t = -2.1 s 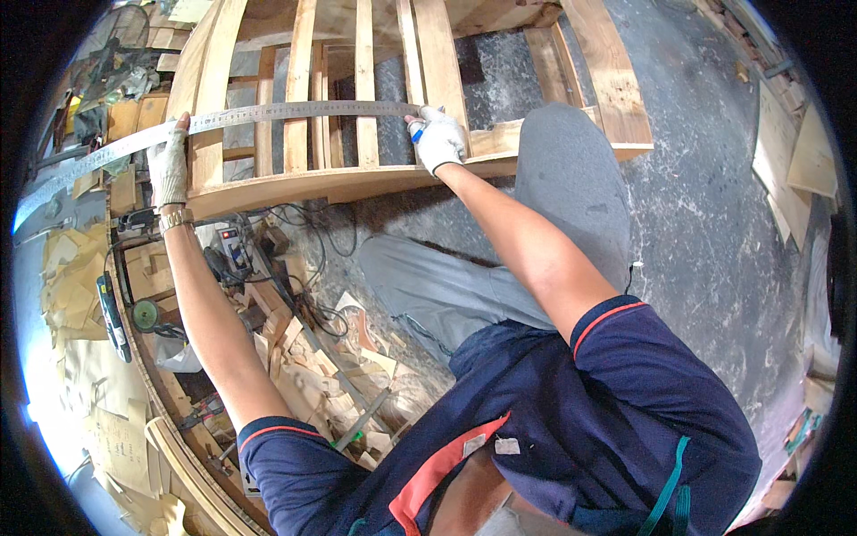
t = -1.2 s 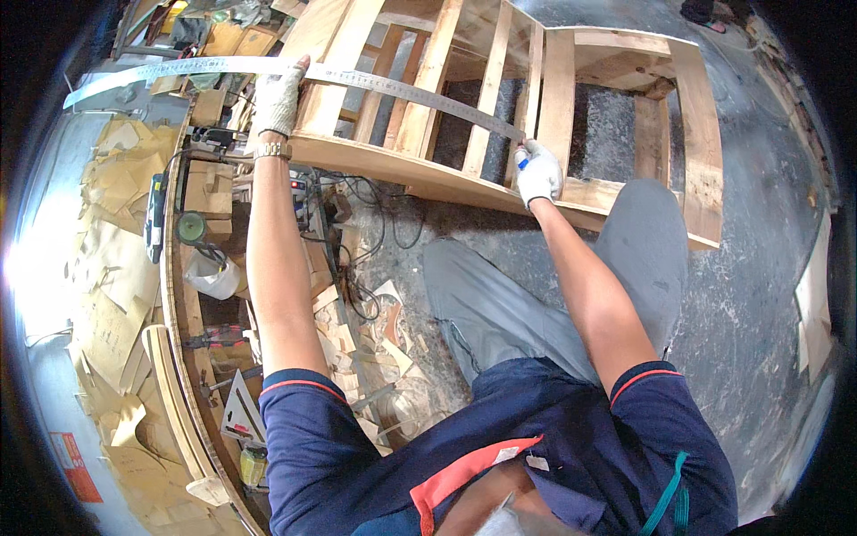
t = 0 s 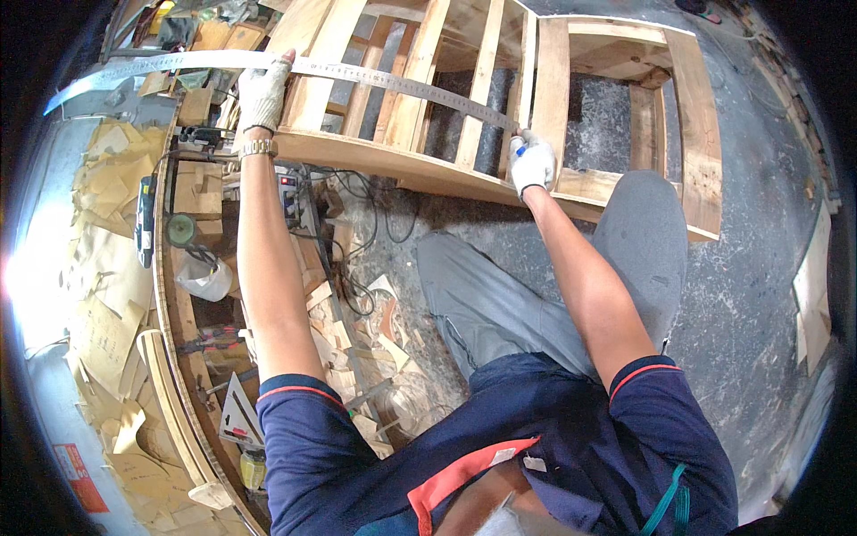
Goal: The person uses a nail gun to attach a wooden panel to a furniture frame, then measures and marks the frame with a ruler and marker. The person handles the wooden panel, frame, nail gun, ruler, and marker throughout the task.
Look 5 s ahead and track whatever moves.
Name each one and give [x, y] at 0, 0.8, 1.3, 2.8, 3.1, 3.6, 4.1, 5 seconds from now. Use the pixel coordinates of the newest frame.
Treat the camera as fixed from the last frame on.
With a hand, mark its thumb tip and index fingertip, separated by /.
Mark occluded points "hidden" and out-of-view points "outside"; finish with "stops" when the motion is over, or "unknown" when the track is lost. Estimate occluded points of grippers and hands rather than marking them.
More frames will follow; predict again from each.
long steel ruler: [284, 63] [287, 73] [299, 50] [322, 62] [326, 60] stops
blue marker pen: [521, 150] [514, 155] [531, 144] outside outside outside outside outside
left hand: [296, 52]/[289, 64] [291, 53]/[287, 66] [297, 60]/[292, 76] [290, 46]/[301, 52] stops
right hand: [518, 140]/[521, 133] [516, 139]/[517, 131] [514, 144]/[516, 138] [319, 3]/[330, 8] [322, 10]/[330, 15] [320, 14]/[335, 14] [328, 2]/[339, 1] [326, 6]/[337, 8]

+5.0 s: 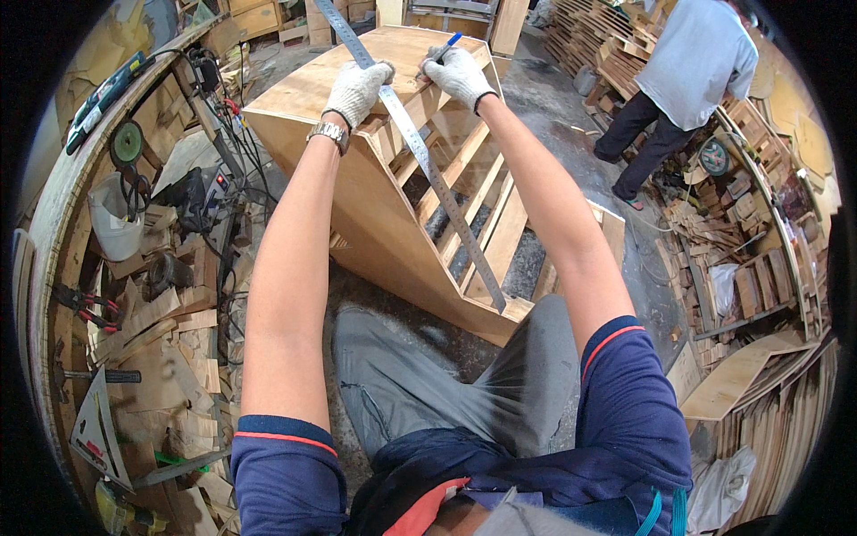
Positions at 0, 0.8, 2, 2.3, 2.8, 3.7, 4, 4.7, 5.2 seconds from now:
long steel ruler: [395, 107] [404, 123] [634, 287] [616, 255] [605, 242] [643, 250] [648, 260] [672, 310] [672, 294]
blue marker pen: [443, 50] [490, 209] [589, 390] [573, 359] [593, 318] [642, 276] [676, 284] [727, 324] [725, 304]
wooden furniture frame: [435, 193] [435, 193] [435, 193] [442, 204] [424, 218] [510, 233] [531, 247] [592, 268] [592, 268]
left hand: [389, 66]/[387, 80] [387, 74]/[388, 86] [207, 77]/[204, 78] [224, 80]/[226, 75] [215, 102]/[216, 104] [269, 158]/[287, 158] [447, 189]/[453, 156] [513, 314]/[514, 322] [522, 335]/[523, 342]
right hand: [423, 64]/[423, 72] [466, 200]/[472, 194] [584, 366]/[598, 367] [570, 340]/[587, 341] [597, 311]/[608, 304] [637, 265]/[645, 258] [662, 260]/[667, 266] [720, 286]/[713, 290] [719, 258]/[713, 277]

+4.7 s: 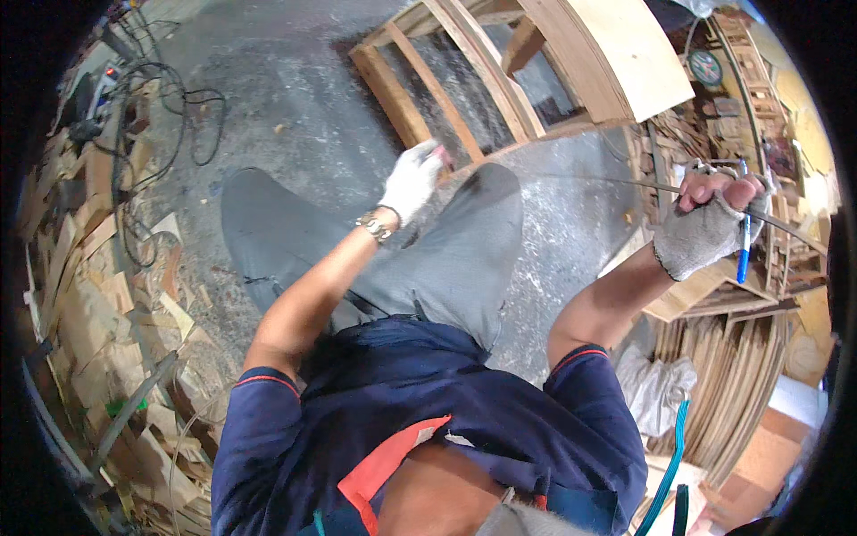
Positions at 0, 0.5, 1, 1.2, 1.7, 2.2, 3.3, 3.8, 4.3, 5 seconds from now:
long steel ruler: [676, 190] [659, 173] [580, 174] [548, 163] [532, 161] stops
blue marker pen: [745, 241] [723, 212] [658, 180] [633, 161] [625, 163] [603, 155] stops
left hand: [449, 155]/[451, 165] [460, 184]/[462, 192] [456, 192]/[455, 188] [451, 198]/[448, 192] [446, 184]/[453, 189] stops
right hand: [748, 190]/[731, 190] [726, 157]/[714, 175] [639, 144]/[643, 143] [627, 137]/[630, 131] [611, 143]/[617, 135] [594, 138]/[596, 133] stops

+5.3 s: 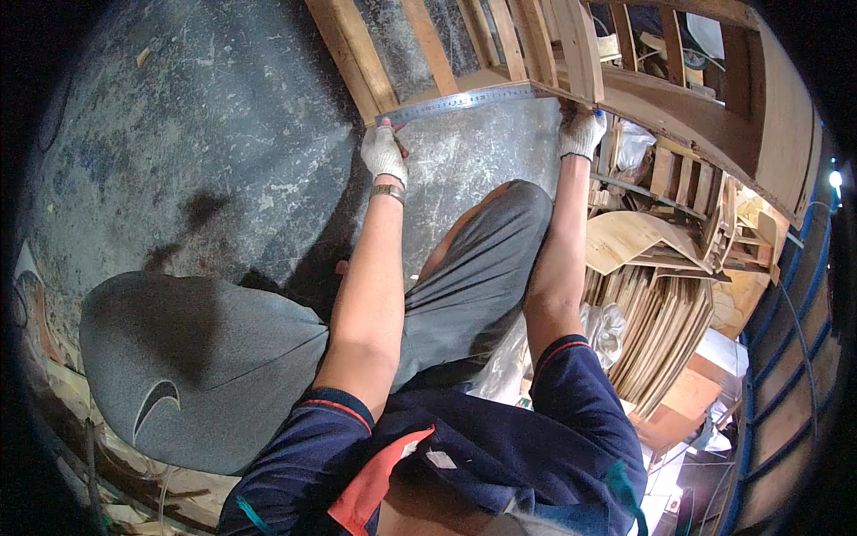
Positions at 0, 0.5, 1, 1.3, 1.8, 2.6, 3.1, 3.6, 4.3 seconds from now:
long steel ruler: [502, 94] [501, 91] [504, 94] [503, 95] [506, 95] [554, 121] [689, 229] [742, 220] [766, 183]
blue marker pen: [599, 114] [595, 108] [595, 111] [596, 113] [595, 113] [624, 148] [710, 327] [712, 283] [768, 264]
left hand: [383, 116]/[391, 124] [385, 119]/[386, 118] [387, 122]/[386, 118] [386, 123]/[385, 118] [386, 122]/[386, 122] [409, 117]/[402, 111] [496, 80]/[492, 76] [542, 76]/[539, 70] [553, 78]/[548, 80]
right hand: [586, 90]/[587, 86] [585, 88]/[587, 86] [585, 90]/[585, 85] [583, 89]/[586, 85] [584, 89]/[584, 85] [636, 138]/[633, 132] [743, 300]/[730, 282] [769, 214]/[753, 223] [801, 189]/[791, 206]

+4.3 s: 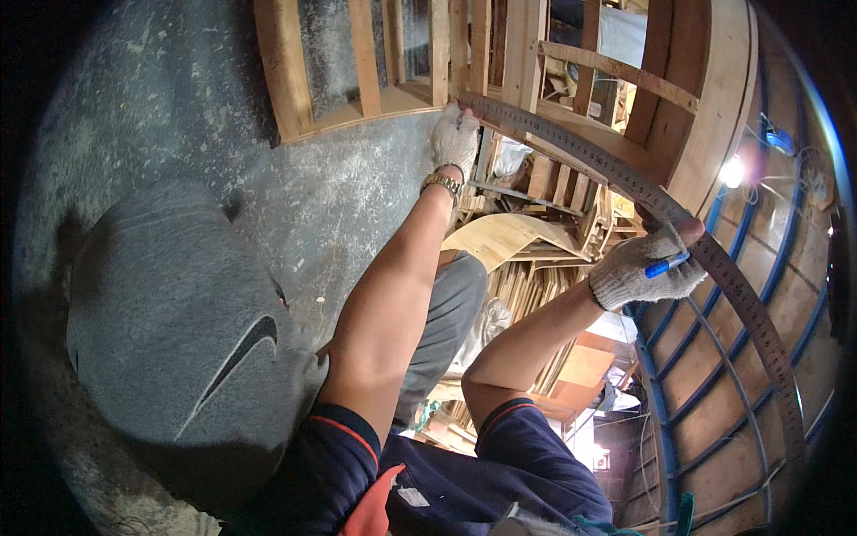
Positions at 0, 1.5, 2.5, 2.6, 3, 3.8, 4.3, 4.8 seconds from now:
long steel ruler: [663, 205] [670, 191] [755, 259] [770, 259] hidden hidden hidden [712, 229]
blue marker pen: [667, 264] [694, 256] [728, 260] [726, 210] [707, 153] [711, 164] hidden hidden
left hand: [471, 106]/[462, 105] [480, 101]/[453, 95] [779, 307]/[770, 250] [815, 273]/[808, 222] unknown
right hand: [698, 218]/[685, 223] [713, 213]/[698, 213] [746, 269]/[736, 233] [746, 208]/[734, 182] [720, 137]/[706, 124] [716, 146]/[701, 152] [720, 154]/[708, 133] [740, 277]/[753, 272]

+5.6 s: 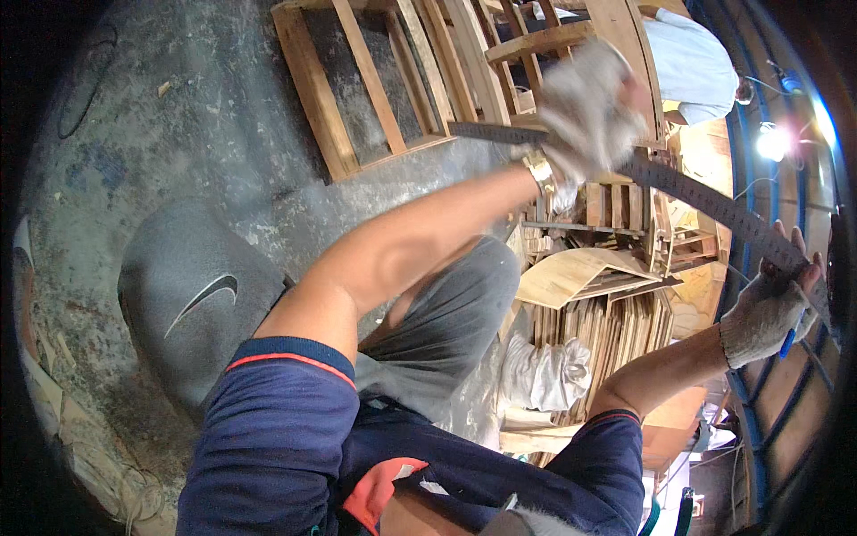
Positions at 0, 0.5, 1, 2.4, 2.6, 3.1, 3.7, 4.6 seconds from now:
long steel ruler: [683, 189] [670, 127] [661, 126] [670, 112] [669, 108] [669, 106] [668, 105] [661, 109]
blue marker pen: [790, 338] [732, 222] [698, 216] [743, 171] [743, 167] [744, 164] [741, 169] [733, 176]
left hand: [647, 112]/[629, 94] [437, 124]/[437, 128] [461, 112]/[467, 116] [482, 105]/[474, 113] stops
right hand: [813, 275]/[807, 244] [746, 134]/[739, 115] [716, 118]/[712, 100] [739, 106]/[732, 103] [738, 98]/[731, 97] [739, 100]/[734, 98] [736, 96]/[734, 94] [729, 93]/[728, 91]

